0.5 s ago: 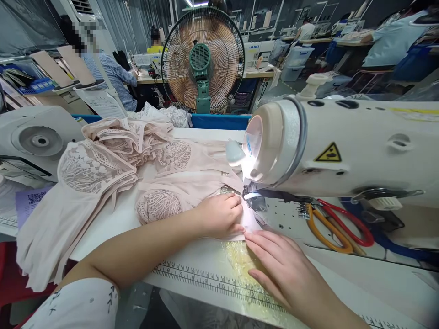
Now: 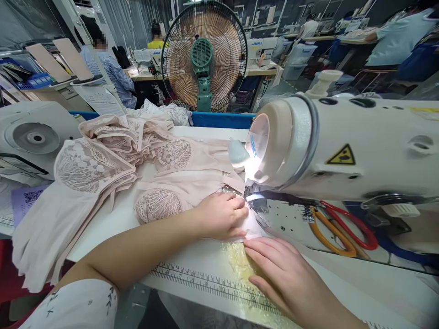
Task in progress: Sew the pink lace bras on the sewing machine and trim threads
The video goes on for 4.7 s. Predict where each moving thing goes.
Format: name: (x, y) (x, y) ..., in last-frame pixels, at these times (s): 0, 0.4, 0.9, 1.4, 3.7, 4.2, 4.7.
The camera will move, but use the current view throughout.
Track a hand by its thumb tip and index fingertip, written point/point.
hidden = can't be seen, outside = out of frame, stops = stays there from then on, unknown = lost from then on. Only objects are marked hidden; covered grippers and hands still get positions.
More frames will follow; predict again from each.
pink lace bra: (178, 196) (179, 196) (178, 196) (182, 198) (184, 169) stops
left hand: (246, 235)/(246, 210) (245, 234)/(246, 208) (245, 230)/(246, 206) (243, 234)/(247, 227) outside/(192, 304) outside outside/(180, 289)
right hand: (253, 271)/(245, 254) (253, 269)/(245, 249) (254, 268)/(245, 248) (247, 261)/(241, 239) unknown

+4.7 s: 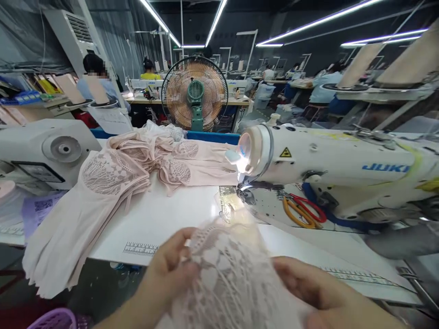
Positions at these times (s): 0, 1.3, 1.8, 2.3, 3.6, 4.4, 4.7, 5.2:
pink lace bra: (230, 279) (193, 209) (178, 241) (213, 234) (186, 213) (186, 197) (189, 198) (192, 202)
right hand: (311, 326)/(268, 284) (283, 271)/(282, 285) (216, 265)/(207, 243) unknown

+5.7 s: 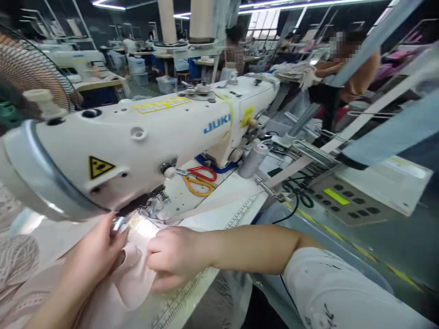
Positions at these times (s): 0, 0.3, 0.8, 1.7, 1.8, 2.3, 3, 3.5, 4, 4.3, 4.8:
pink lace bra: (48, 285) (82, 315) (79, 320) (79, 320) (81, 323) (58, 302) (66, 281) (78, 274) (90, 265) (90, 255) (86, 254)
left hand: (125, 229)/(120, 227) (128, 223)/(126, 229) (130, 227)/(129, 226) (127, 226)/(134, 213) (127, 224)/(135, 211) (138, 261)/(139, 245) (143, 261)/(141, 242) (143, 250)/(143, 237) (139, 245)/(146, 246) (142, 247)/(144, 256) (136, 256)/(132, 271)
right hand: (147, 295)/(161, 267) (153, 279)/(153, 263) (157, 259)/(144, 242) (150, 265)/(140, 259) (150, 263)/(137, 248) (151, 264)/(137, 251) (153, 271)/(146, 252) (150, 270)/(148, 249) (155, 265)/(142, 249) (164, 267)/(136, 257) (158, 264)/(137, 253)

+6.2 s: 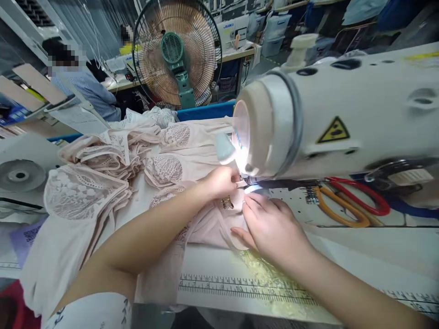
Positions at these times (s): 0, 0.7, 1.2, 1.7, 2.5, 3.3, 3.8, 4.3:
left hand: (237, 184)/(238, 185) (238, 191)/(242, 194) (238, 182)/(240, 182) (239, 187)/(247, 191) (237, 186)/(247, 191) (239, 189)/(247, 189) (239, 183)/(247, 182) (246, 183)/(256, 188)
right hand: (234, 221)/(242, 206) (236, 217)/(242, 201) (237, 218)/(240, 204) (235, 223)/(241, 204) (249, 223)/(246, 213) (242, 249)/(256, 258) (254, 227)/(250, 231) (254, 227)/(251, 232)

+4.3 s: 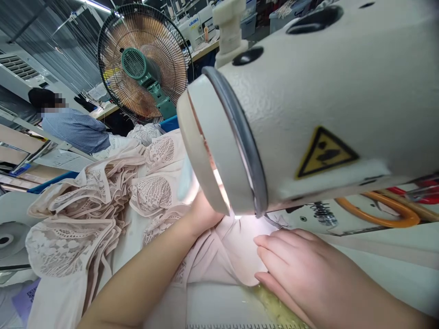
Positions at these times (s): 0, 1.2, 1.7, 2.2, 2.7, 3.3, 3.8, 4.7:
pink lace bra: (193, 254) (192, 258) (189, 259) (189, 257) (192, 253) (188, 249) (178, 238) (174, 225)
left hand: (242, 195)/(255, 197) (237, 197)/(245, 199) unknown
right hand: (259, 262)/(259, 262) (279, 285)/(261, 261) (271, 284)/(256, 263) (269, 282)/(253, 262) (267, 283)/(253, 264) (267, 284)/(254, 264) (266, 281)/(256, 265) (267, 267)/(258, 248)

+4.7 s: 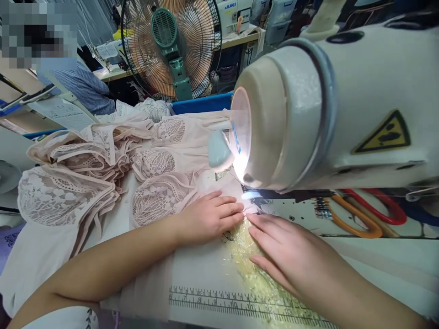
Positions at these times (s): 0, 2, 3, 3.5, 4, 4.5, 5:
pink lace bra: (178, 196) (182, 177) (178, 151) stops
pink lace bra: hidden (264, 325) outside outside (157, 235) (162, 214) (163, 207)
left hand: (233, 222)/(244, 219) (166, 224)/(172, 200) unknown
right hand: (254, 247)/(249, 231) (294, 328)/(285, 301) unknown

